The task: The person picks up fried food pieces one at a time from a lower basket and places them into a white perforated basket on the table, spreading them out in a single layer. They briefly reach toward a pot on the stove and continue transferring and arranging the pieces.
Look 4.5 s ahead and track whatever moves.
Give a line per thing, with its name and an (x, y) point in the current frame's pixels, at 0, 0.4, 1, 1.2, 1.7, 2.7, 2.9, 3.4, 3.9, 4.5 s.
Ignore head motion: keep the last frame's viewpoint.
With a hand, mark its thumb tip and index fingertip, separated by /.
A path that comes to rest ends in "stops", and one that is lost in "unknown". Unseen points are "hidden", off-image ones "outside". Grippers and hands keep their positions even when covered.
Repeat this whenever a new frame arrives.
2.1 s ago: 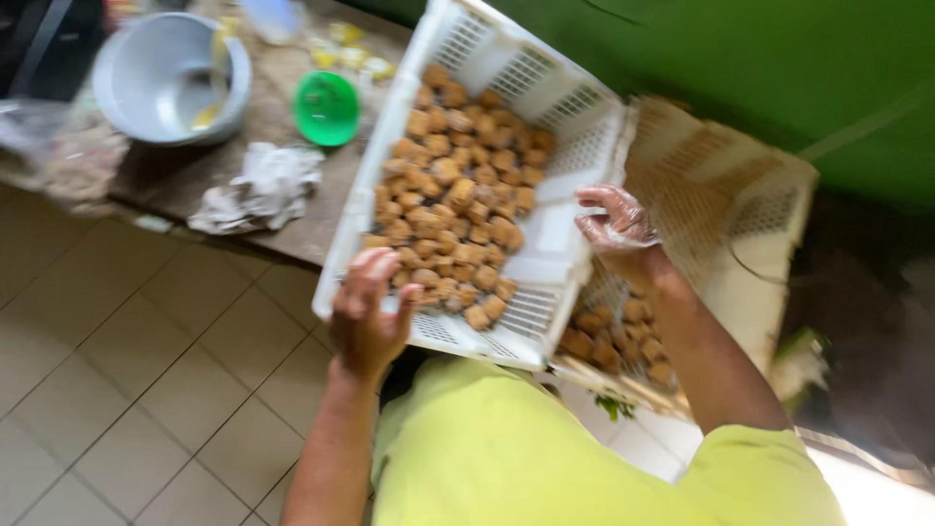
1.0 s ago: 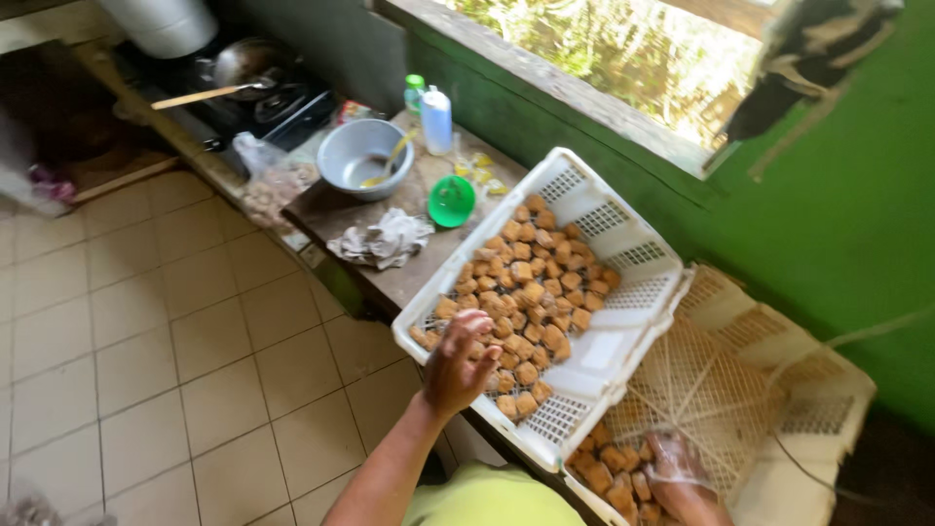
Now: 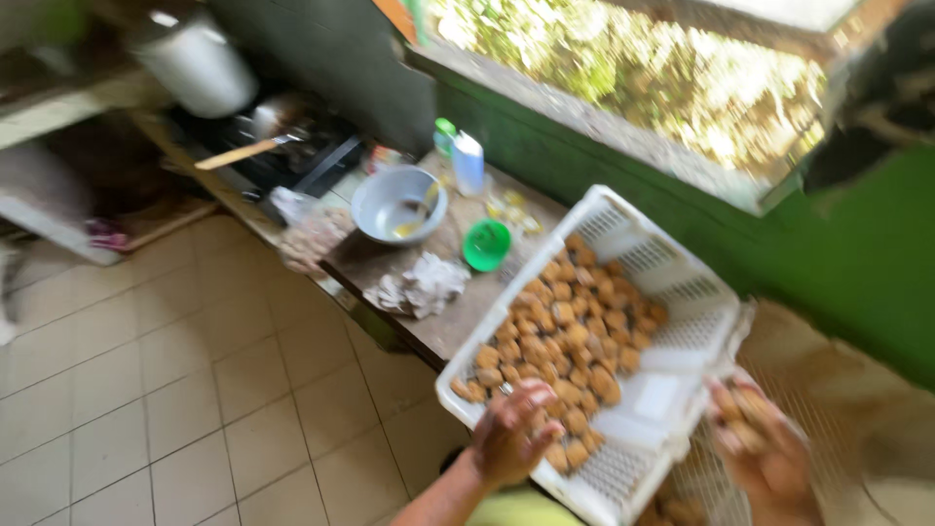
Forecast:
handful of fried tofu cubes: (742, 418) (647, 333) (606, 276) (592, 264) hidden hidden hidden hidden hidden hidden
handful of fried tofu cubes: hidden hidden hidden hidden hidden outside outside (750, 508) (724, 487) (735, 485)
left hand: (561, 427)/(551, 399) (560, 441)/(551, 408) (565, 443)/(556, 410) (566, 448)/(557, 416) (557, 452)/(548, 420) (522, 411)/(521, 383) (524, 401)/(521, 373) (524, 398)/(523, 378) (519, 402)/(514, 384) (518, 396)/(511, 379)
right hand: (770, 396)/(735, 367) (629, 332)/(635, 314) (599, 258)/(609, 249) (597, 245)/(604, 237) (728, 432)/(737, 408) outside outside (730, 502)/(741, 483) (716, 491)/(713, 480) (725, 458)/(720, 442)

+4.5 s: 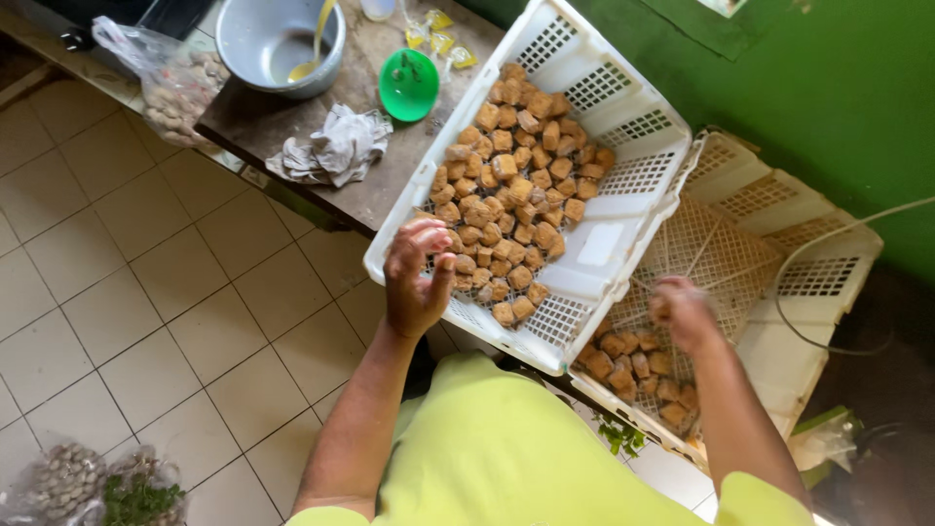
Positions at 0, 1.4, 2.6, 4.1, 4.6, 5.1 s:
left hand: (455, 252)/(446, 235) (465, 268)/(454, 247) (453, 248)/(445, 230) (418, 282)/(422, 243) (408, 284)/(407, 244) (418, 265)/(416, 232)
right hand: (654, 285)/(651, 272) (626, 241)/(630, 226) (626, 336)/(620, 321) (563, 216)/(569, 187) (632, 342)/(618, 310) (597, 332)/(584, 298)

